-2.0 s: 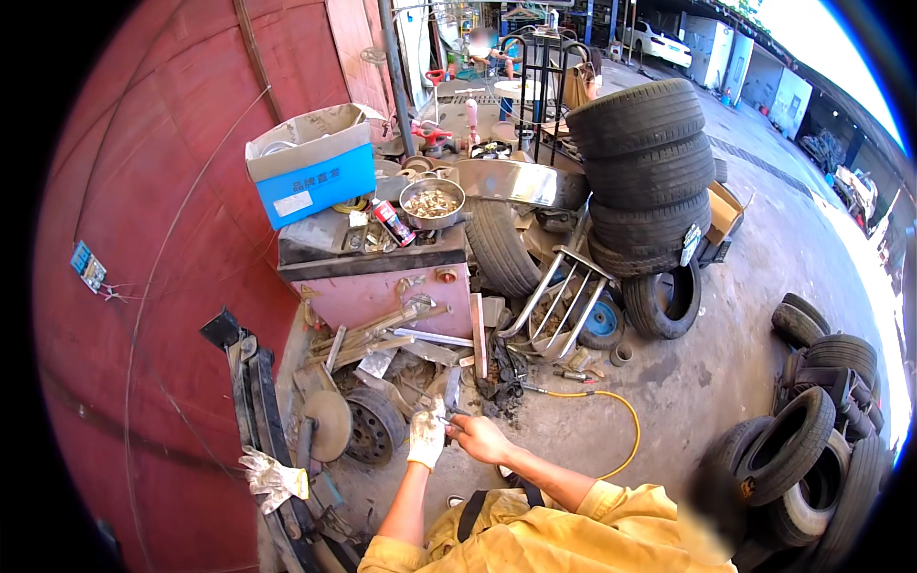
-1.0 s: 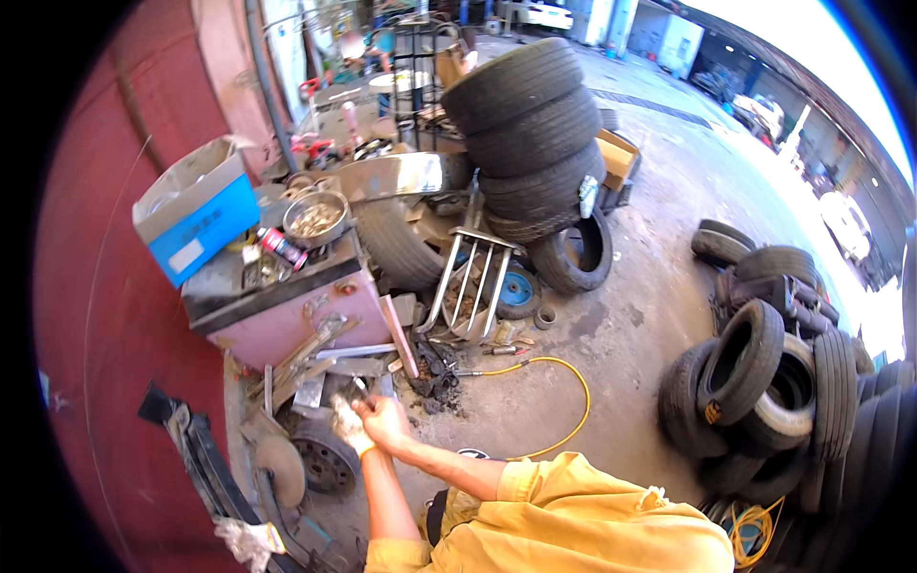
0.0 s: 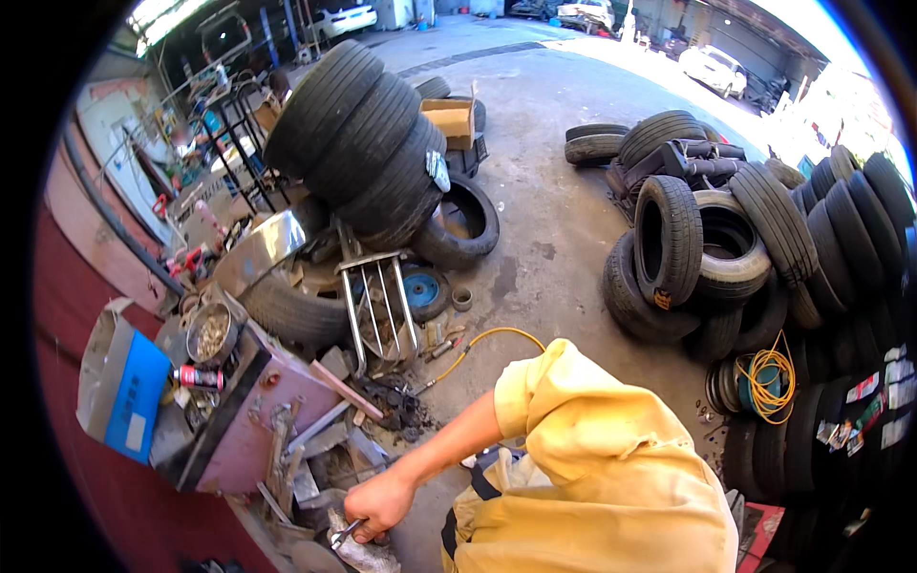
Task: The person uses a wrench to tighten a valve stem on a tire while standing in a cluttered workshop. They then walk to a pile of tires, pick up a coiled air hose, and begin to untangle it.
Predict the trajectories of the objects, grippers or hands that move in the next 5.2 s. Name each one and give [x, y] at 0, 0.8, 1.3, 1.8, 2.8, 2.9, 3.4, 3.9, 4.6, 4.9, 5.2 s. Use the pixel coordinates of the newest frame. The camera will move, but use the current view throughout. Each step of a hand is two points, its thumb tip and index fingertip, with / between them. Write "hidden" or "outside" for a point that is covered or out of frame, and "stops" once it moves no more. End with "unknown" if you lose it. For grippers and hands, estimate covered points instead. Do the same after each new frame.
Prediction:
silver open-end wrench: [348, 531] [363, 517] [370, 510] [378, 485] [403, 500] [403, 499] [400, 503] [408, 526] [414, 523] [406, 514] [383, 501]
yellow air hose: [527, 337] [368, 375] [466, 384] [516, 379] [499, 398] [499, 397] [454, 427] [435, 476] [495, 434] stops
small metal hose fitting: hidden hidden hidden hidden hidden hidden hidden [399, 534] [402, 533] [393, 520] [369, 508]
left hand: [344, 518]/[347, 510] [404, 544]/[407, 542] [380, 492]/[376, 496] [391, 484]/[388, 491] [415, 518]/[406, 504] [414, 518]/[406, 503] [418, 534]/[397, 526] outside outside outside outside
right hand: [363, 546]/[384, 536] [394, 528]/[388, 521] [388, 495]/[386, 489] [378, 491]/[391, 485] [403, 514]/[423, 510] [403, 515]/[423, 511] [404, 517]/[418, 520] [402, 533]/[419, 534] [410, 537]/[420, 540] [400, 527]/[411, 530] [377, 514]/[386, 518]

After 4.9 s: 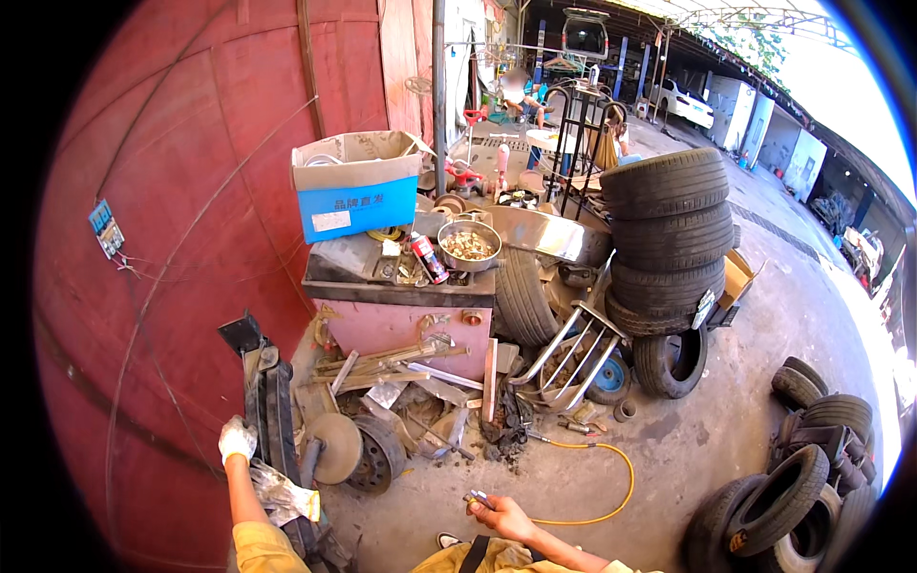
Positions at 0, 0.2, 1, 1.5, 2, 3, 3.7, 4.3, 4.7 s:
silver open-end wrench: [484, 503] [486, 480] [528, 471] [564, 497] [612, 534] [659, 500] [647, 497] [654, 511] [644, 515]
yellow air hose: [612, 513] [618, 510] [654, 468] [672, 488] [689, 513] [719, 484] [716, 477] [717, 484] [732, 483]
small metal hose fitting: [468, 497] [470, 474] hidden hidden hidden [636, 496] stops
left hand: [249, 428]/[241, 425] [240, 418]/[226, 418] [452, 443]/[468, 444] [508, 494]/[515, 492] [601, 541]/[594, 530] [644, 505]/[633, 495] [646, 503]/[635, 498] [631, 496]/[627, 494] [635, 497]/[629, 496]
right hand: [469, 506]/[469, 515] [472, 484]/[469, 492] [523, 466]/[514, 461] [540, 508]/[534, 497] [614, 540]/[608, 533] [658, 503]/[649, 502] [646, 499]/[641, 496] [652, 494]/[646, 498] [653, 521]/[639, 522]

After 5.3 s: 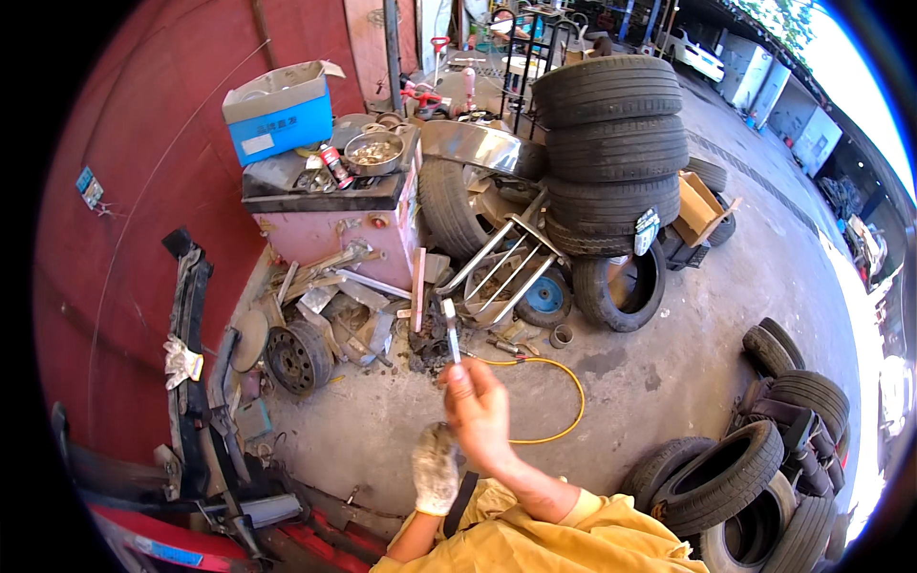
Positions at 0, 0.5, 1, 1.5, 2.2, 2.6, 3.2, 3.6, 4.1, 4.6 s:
silver open-end wrench: [454, 348] [415, 431] [367, 433] [395, 491] [429, 468] [392, 445] [396, 444] [380, 460] [367, 468] [375, 480]
yellow air hose: [565, 431] [536, 448] [482, 479] [504, 443] [413, 425] [414, 536] [434, 466] [522, 414] [492, 455] [499, 452]
left hand: [448, 430]/[446, 431] [411, 434]/[421, 432] [341, 459]/[356, 453] [396, 487]/[409, 485] [433, 477]/[433, 467] [405, 465]/[407, 460] [361, 475]/[368, 464] [343, 466]/[360, 463] [352, 478]/[356, 469] [366, 483]/[367, 475]
right hand: [451, 369]/[444, 381] [410, 440]/[411, 424] [358, 454]/[354, 440] [408, 486]/[394, 472] [430, 477]/[433, 466] [398, 458]/[417, 453] [398, 451]/[405, 440] [385, 463]/[395, 458] [369, 472]/[385, 474] [369, 487]/[390, 482]

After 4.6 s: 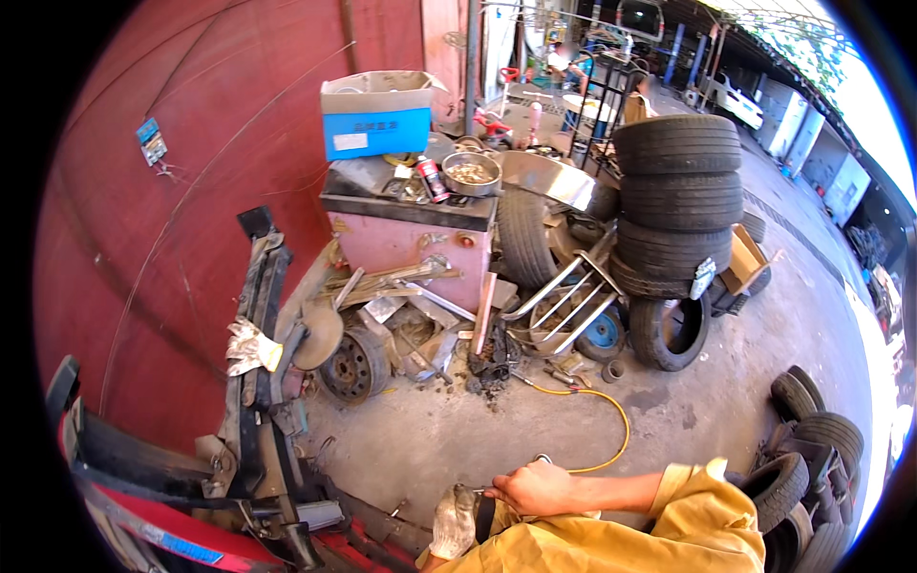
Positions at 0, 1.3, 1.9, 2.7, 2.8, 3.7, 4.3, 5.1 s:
silver open-end wrench: [494, 488] hidden [586, 437] [602, 428] [599, 426] [594, 421] [604, 435] [617, 480]
yellow air hose: [613, 458] [620, 442] [609, 408] [604, 454] [604, 453] [602, 456] [622, 405] [631, 414]
small metal hose fitting: hidden [565, 423] [575, 428] [581, 426] [574, 420] [565, 416] [571, 436] [582, 457]
left hand: [478, 493]/[473, 486] [575, 445]/[560, 427] [580, 454]/[586, 447] [564, 455]/[559, 432] [572, 446]/[567, 426] [571, 449]/[577, 426] [575, 447]/[573, 431] [579, 473]/[581, 445]
right hand: [491, 496]/[506, 491] [576, 450]/[576, 474] [591, 436]/[587, 427] [602, 432]/[620, 425] [602, 425]/[618, 419] [596, 426]/[604, 414] [601, 439]/[613, 422] [598, 469]/[590, 447]

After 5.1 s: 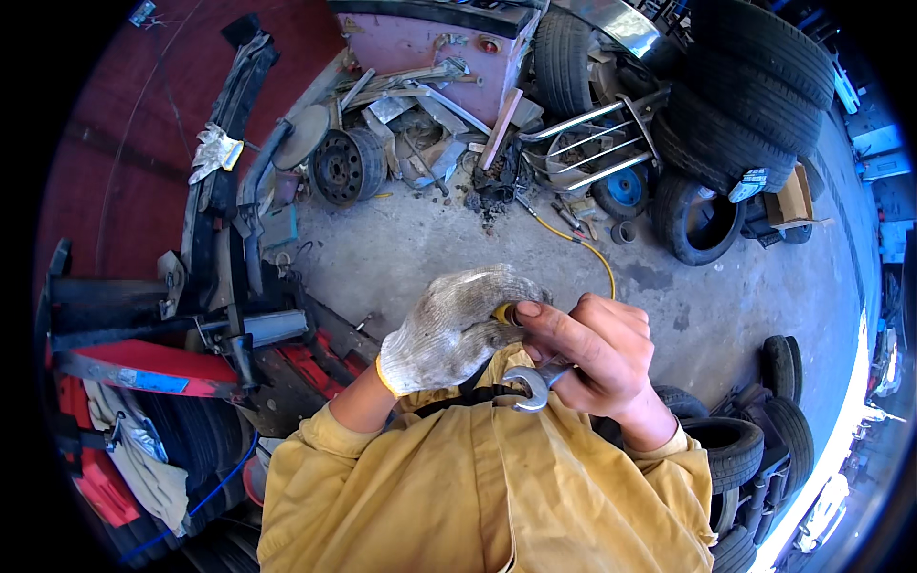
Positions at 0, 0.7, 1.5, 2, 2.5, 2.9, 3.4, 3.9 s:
silver open-end wrench: [552, 372] [579, 392] [547, 346] [555, 341] [559, 342] [581, 349] [594, 375] [602, 383]
yellow air hose: [610, 279] [617, 288] [660, 318] [663, 321] [666, 323] [647, 275] [653, 287] [654, 293]
small metal hose fitting: [517, 314] [533, 325] hidden hidden hidden [562, 309] [569, 317] [572, 320]
left hand: [513, 335]/[525, 296] [529, 345]/[539, 305] [503, 341]/[510, 300] [516, 342]/[512, 304] [521, 342]/[522, 305] [540, 339]/[558, 302] [557, 336]/[569, 302] [553, 339]/[571, 302]
right hand: [535, 342]/[522, 304] [545, 350]/[551, 324] [561, 341]/[551, 315] [566, 331]/[563, 301] [572, 329]/[574, 303] [582, 322]/[588, 298] [586, 320]/[598, 305] [592, 315]/[604, 311]

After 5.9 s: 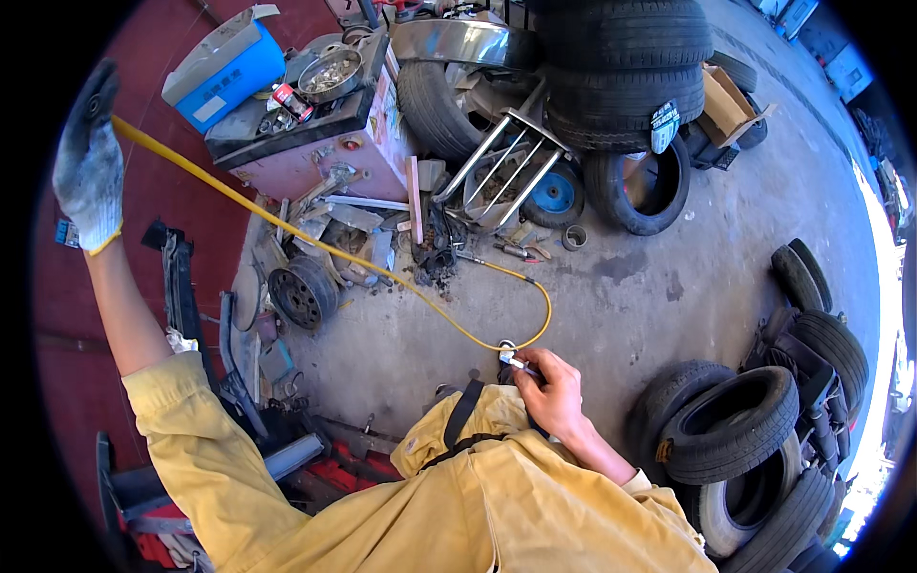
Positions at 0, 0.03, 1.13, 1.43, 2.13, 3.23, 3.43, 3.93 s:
silver open-end wrench: [524, 367] [526, 359] [425, 240] [403, 252] [379, 252] [382, 263] [417, 284] [427, 296]
yellow air hose: [461, 329] [461, 326] [512, 317] [444, 329] [427, 314] stops
right hand: [520, 369]/[521, 356] [526, 362]/[527, 349] [414, 247]/[421, 255] [393, 255]/[401, 262] [370, 257]/[377, 260] [372, 264]/[382, 273] [406, 283]/[413, 297] [417, 292]/[420, 306]

